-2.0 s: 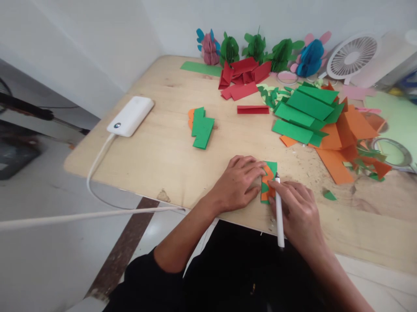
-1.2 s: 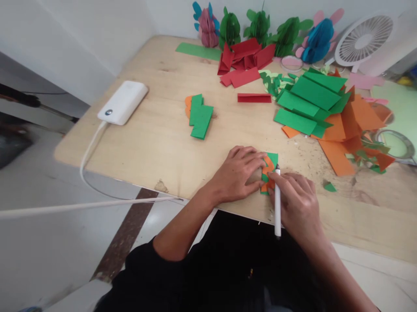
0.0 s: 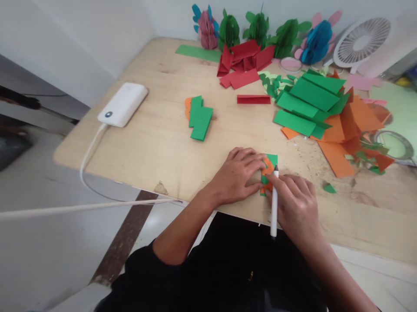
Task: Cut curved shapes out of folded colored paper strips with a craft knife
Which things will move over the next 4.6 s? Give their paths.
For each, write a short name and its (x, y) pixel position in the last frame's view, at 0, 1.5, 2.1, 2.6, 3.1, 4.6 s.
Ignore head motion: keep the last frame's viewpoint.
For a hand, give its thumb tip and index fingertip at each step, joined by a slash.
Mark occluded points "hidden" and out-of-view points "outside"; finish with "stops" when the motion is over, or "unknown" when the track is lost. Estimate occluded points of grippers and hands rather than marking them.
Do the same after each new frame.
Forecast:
white pen-style craft knife: (274, 204) (274, 205) (274, 206) (289, 207) (281, 207) (275, 199)

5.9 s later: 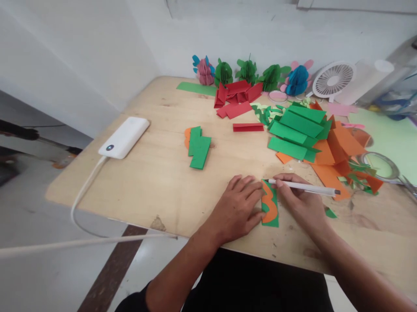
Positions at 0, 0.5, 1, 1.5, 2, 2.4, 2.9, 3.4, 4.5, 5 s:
white pen-style craft knife: (304, 186) (297, 185) (299, 191) (306, 199) (311, 210) (313, 217) (314, 221) (319, 217) (313, 218) (314, 221)
right hand: (276, 181)/(274, 181) (272, 180)/(271, 181) (273, 185)/(271, 185) (278, 192)/(276, 192) (283, 200)/(280, 199) (284, 205)/(282, 204) (285, 207)/(282, 206) (288, 204)/(286, 203) (284, 206)/(283, 205) (284, 208)/(282, 208)

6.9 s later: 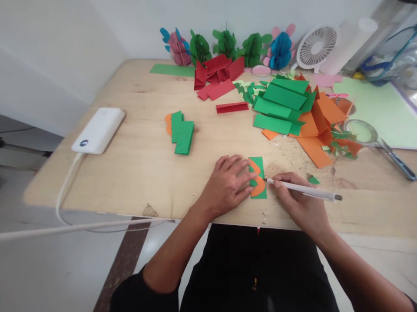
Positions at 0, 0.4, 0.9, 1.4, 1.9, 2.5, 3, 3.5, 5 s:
white pen-style craft knife: (303, 189) (305, 193) (308, 197) (299, 211) (295, 211) (287, 223) (305, 216) (296, 215) (300, 212)
right hand: (274, 181)/(272, 184) (275, 184)/(274, 186) (279, 187)/(277, 189) (268, 201)/(266, 202) (265, 202)/(263, 203) (265, 202)/(259, 191) (272, 202)/(264, 195) (265, 204)/(259, 202) (268, 201)/(263, 201)

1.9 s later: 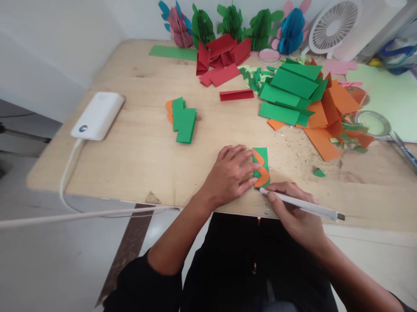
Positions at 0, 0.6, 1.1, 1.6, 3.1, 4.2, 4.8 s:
white pen-style craft knife: (300, 203) (291, 214) (311, 208) (301, 206) (306, 204) (313, 200) (312, 199)
right hand: (269, 193)/(266, 194) (269, 193)/(263, 182) (277, 193)/(269, 186) (269, 195)/(263, 193) (273, 193)/(267, 192) (280, 187)/(275, 187) (281, 186)/(276, 185)

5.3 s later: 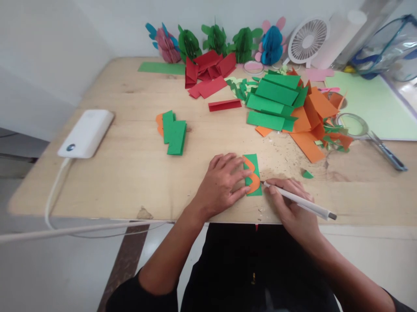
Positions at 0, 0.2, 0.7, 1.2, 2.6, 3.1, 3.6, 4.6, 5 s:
white pen-style craft knife: (298, 199) (297, 198) (296, 196) (302, 197) (285, 208) (285, 209) (284, 171) (275, 169) (278, 173)
right hand: (270, 188)/(266, 187) (271, 187)/(266, 185) (269, 186)/(264, 184) (273, 186)/(268, 188) (263, 193)/(257, 183) (262, 194)/(257, 183) (257, 167)/(254, 163) (252, 165)/(249, 165) (254, 168)/(252, 168)

